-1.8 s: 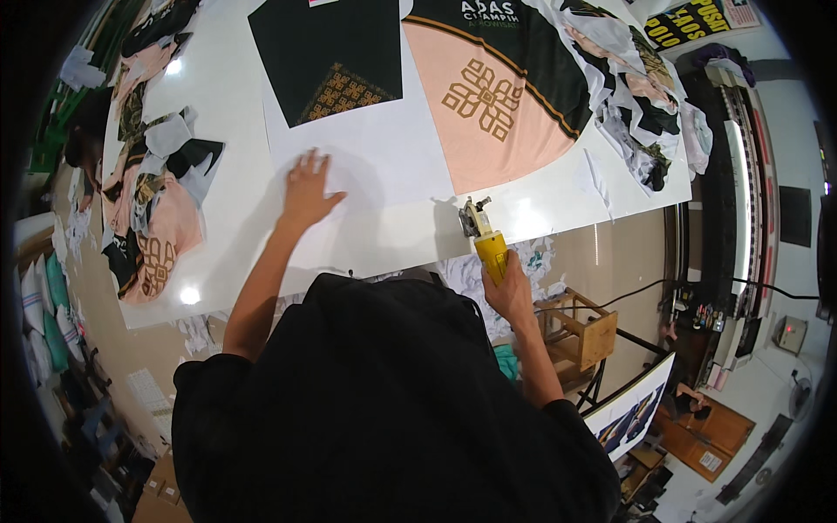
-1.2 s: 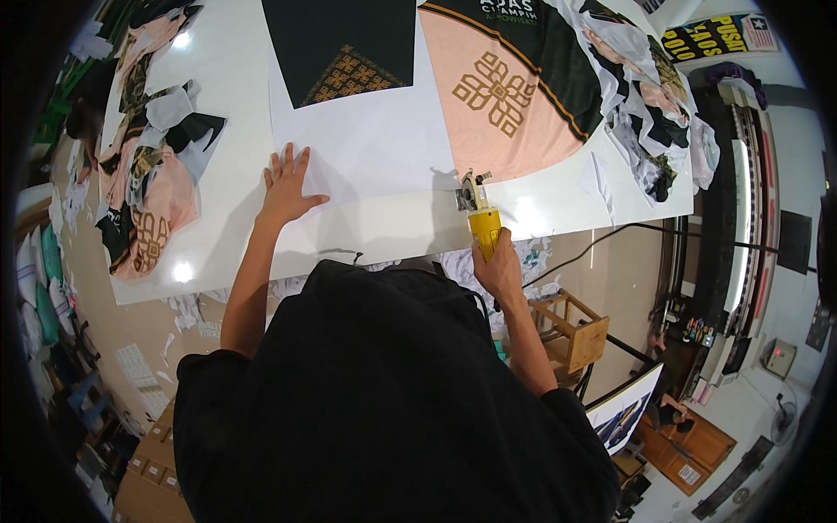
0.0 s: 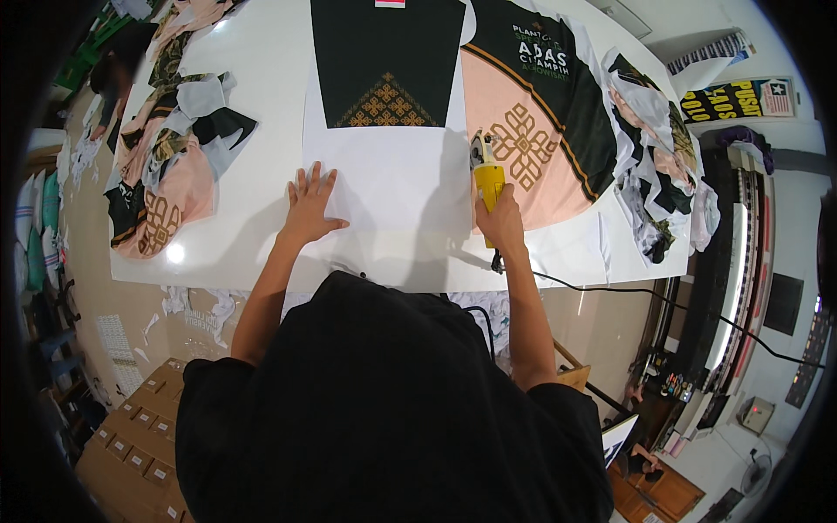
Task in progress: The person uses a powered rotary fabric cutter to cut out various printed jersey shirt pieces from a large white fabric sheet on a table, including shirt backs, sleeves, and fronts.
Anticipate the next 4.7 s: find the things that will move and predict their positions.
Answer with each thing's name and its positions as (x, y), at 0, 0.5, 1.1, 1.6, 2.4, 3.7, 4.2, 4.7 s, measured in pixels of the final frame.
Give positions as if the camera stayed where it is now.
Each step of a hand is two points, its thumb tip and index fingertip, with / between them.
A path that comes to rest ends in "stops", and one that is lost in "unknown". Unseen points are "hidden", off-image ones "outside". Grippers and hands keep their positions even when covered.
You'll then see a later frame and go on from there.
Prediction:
yellow rotary fabric cutter: (488, 179) (485, 131) (481, 82) (479, 60) (481, 38) (484, 2) (500, 11) (524, 133)
dark green sleeve piece with red-white flag: (386, 55) (386, 55) (386, 55) (386, 55) (386, 55) (386, 55) (328, 121) (314, 122)
right hand: (482, 199)/(501, 194) (478, 149)/(499, 144) (474, 98)/(496, 96) (471, 75)/(495, 72) (470, 50)/(493, 51) (476, 9)/(497, 8) (494, 19)/(507, 29) (521, 139)/(519, 142)

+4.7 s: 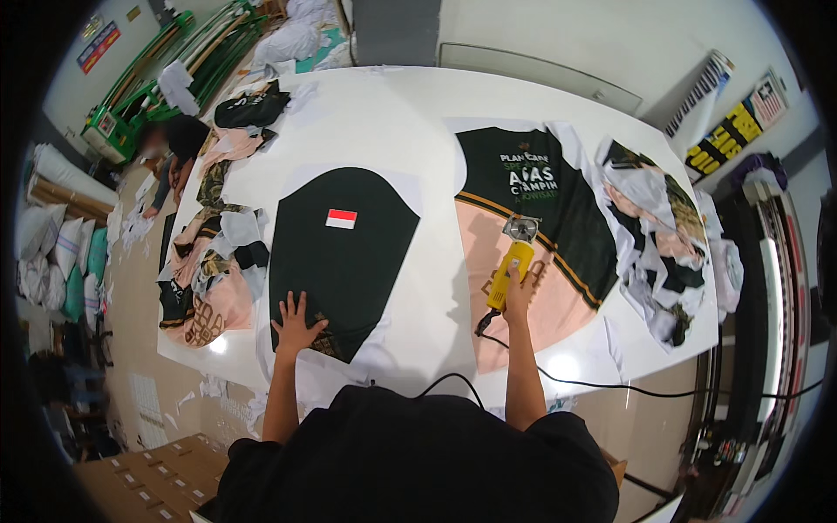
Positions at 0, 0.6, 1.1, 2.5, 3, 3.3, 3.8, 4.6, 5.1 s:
yellow rotary fabric cutter: (517, 258) (526, 353) (469, 333) (487, 301) (490, 282) (490, 273) (487, 257) (474, 226) (453, 196)
green and peach jersey back panel with lettering: (534, 235) (536, 295) (529, 291) stops
dark green sleeve piece with red-white flag: (337, 259) (322, 264) (323, 265) (316, 267) stops
left hand: (327, 325)/(300, 294) (296, 326)/(272, 301) (291, 326)/(274, 304) (289, 322)/(273, 301) (285, 319)/(269, 303) (312, 332)/(293, 319) (356, 353)/(334, 338) stops
right hand: (513, 265)/(514, 266) (511, 363)/(527, 369) (453, 341)/(472, 352) (471, 315)/(494, 320) (480, 300)/(501, 295) (482, 291)/(503, 287) (483, 278)/(504, 268) (473, 247)/(491, 234) (453, 212)/(470, 200)

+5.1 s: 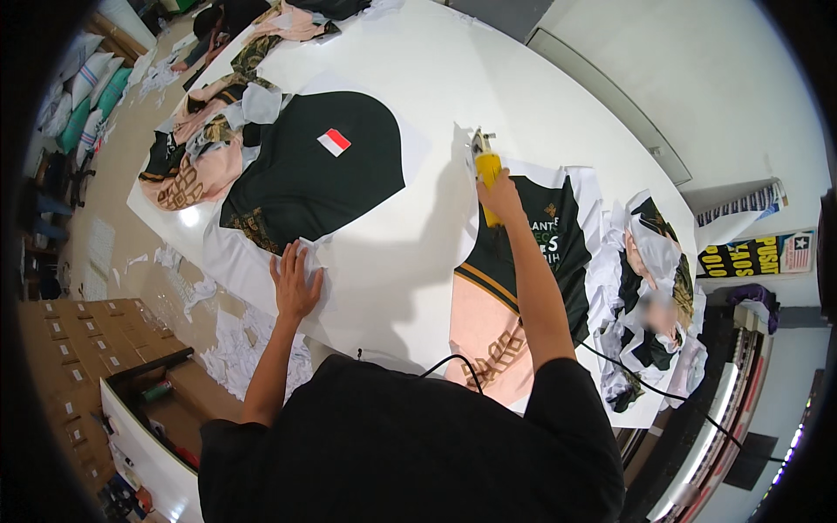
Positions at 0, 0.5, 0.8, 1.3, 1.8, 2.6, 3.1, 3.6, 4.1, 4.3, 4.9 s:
yellow rotary fabric cutter: (487, 165) (587, 234) (596, 347) (561, 402) (555, 326) (468, 392) (434, 404) (440, 387) (454, 359) (462, 346) (485, 298)
green and peach jersey back panel with lettering: (510, 281) (510, 281) (528, 282) (483, 189) (453, 177) (415, 198) (412, 204) stops
dark green sleeve piece with red-white flag: (318, 166) (301, 177) (282, 170) stops
left hand: (317, 272)/(304, 249) (286, 231)/(268, 220) (495, 226)/(493, 200) (452, 97)/(444, 74) (346, 248)/(375, 193) (386, 312)/(403, 256) unknown
right hand: (479, 180)/(501, 177) (586, 245)/(576, 239) (592, 355)/(588, 349) (556, 406)/(554, 404) (545, 334)/(547, 335) (450, 408)/(477, 404) (416, 421)/(444, 416) (420, 402)/(441, 404) (437, 377)/(457, 377) (443, 363)/(464, 364) (468, 315)/(488, 318)

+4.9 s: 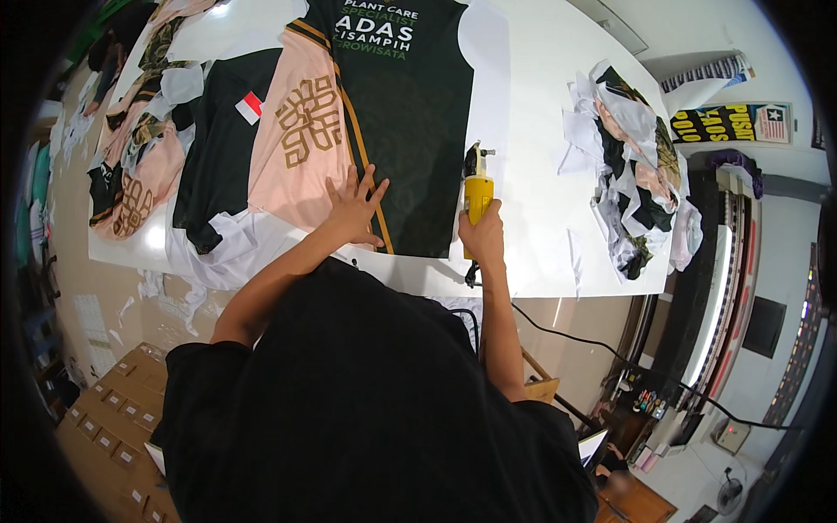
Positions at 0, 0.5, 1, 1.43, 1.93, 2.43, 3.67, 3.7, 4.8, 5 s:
yellow rotary fabric cutter: (477, 190) (486, 138) (489, 95) (497, 70) (498, 180) (482, 162) (473, 129) (473, 127) (498, 80) (511, 72)
green and peach jersey back panel with lettering: (369, 128) (369, 128) (369, 128) (365, 115) (358, 127) (351, 127) (359, 127) (358, 125) (365, 118) (367, 115)
left hand: (377, 245)/(385, 181) (378, 247)/(386, 183) (378, 249)/(385, 187) (414, 221)/(406, 163) (330, 278)/(338, 207) (320, 280)/(334, 207) (329, 254)/(345, 193) (329, 254)/(345, 193) (328, 256)/(355, 207) (332, 257)/(352, 209)
right hand: (465, 211)/(486, 209) (474, 158)/(496, 154) (479, 113)/(501, 111) (486, 85)/(508, 82) (497, 207)/(513, 194) (487, 190)/(501, 173) (462, 151)/(486, 143) (461, 149)/(486, 142) (480, 86)/(512, 93) (494, 77)/(524, 85)

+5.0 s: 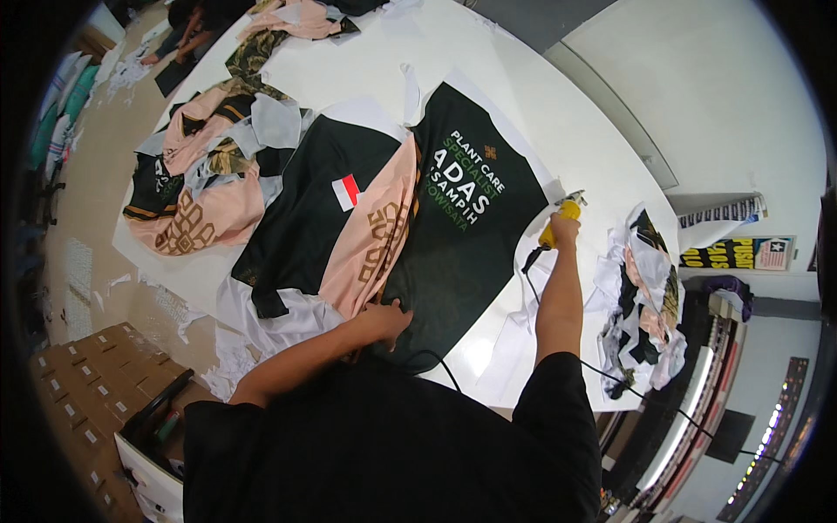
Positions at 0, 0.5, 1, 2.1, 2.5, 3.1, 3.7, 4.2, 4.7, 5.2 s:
yellow rotary fabric cutter: (566, 212) (558, 293) (511, 396) (477, 370) (484, 356) (501, 316) (509, 315) (509, 305) (505, 293) (508, 271)
green and peach jersey back panel with lettering: (445, 229) (440, 234) (419, 259) (420, 255) (420, 254) (420, 254) (415, 255) stops
left hand: (385, 352)/(409, 312) (435, 322)/(446, 289) (370, 339)/(371, 311) unknown
right hand: (552, 214)/(572, 225) (549, 294)/(554, 303) (495, 409)/(513, 407) (463, 388)/(484, 384) (469, 373)/(488, 372) (485, 333)/(503, 333) (500, 337)/(518, 328) (505, 329)/(519, 318) (500, 318)/(517, 307) (496, 292)/(516, 288)

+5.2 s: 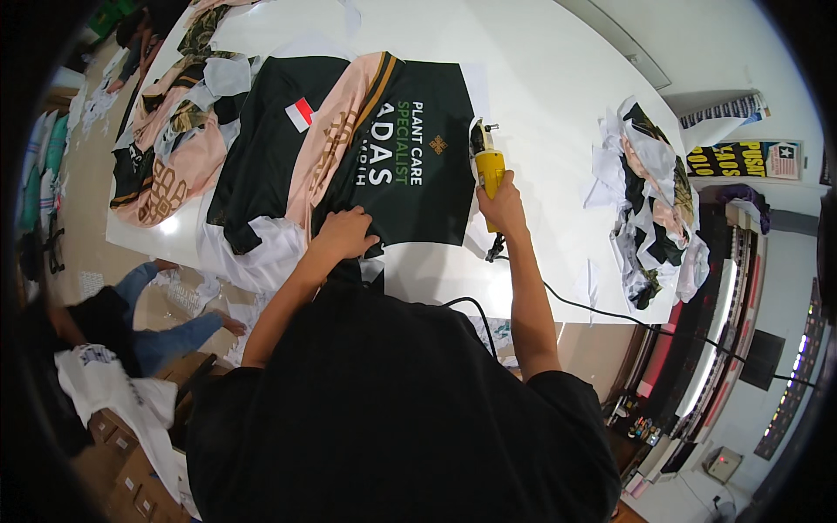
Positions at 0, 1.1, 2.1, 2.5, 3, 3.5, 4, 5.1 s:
yellow rotary fabric cutter: (489, 163) (496, 166) (487, 125) (484, 91) (525, 170) (550, 215) (536, 234) (557, 257)
green and peach jersey back panel with lettering: (379, 154) (378, 160) (375, 164) (377, 163) (353, 181) (191, 60) (172, 138) (172, 138)
dark green sleeve piece with red-white flag: (268, 146) (268, 146) (268, 146) (268, 146) (268, 146) (268, 146) (285, 139) (385, 129)
left hand: (374, 242)/(364, 226) (370, 243)/(365, 222) (362, 237)/(353, 224) (358, 233)/(354, 221) (393, 183)/(387, 163) (73, 110)/(75, 97) (257, 153)/(242, 133) (424, 203)/(412, 163)
right hand: (480, 188)/(502, 181) (484, 189)/(507, 184) (480, 149)/(502, 141) (478, 113)/(501, 105) (525, 181)/(530, 183) (545, 220)/(549, 224) (531, 239)/(533, 244) (552, 266)/(553, 266)

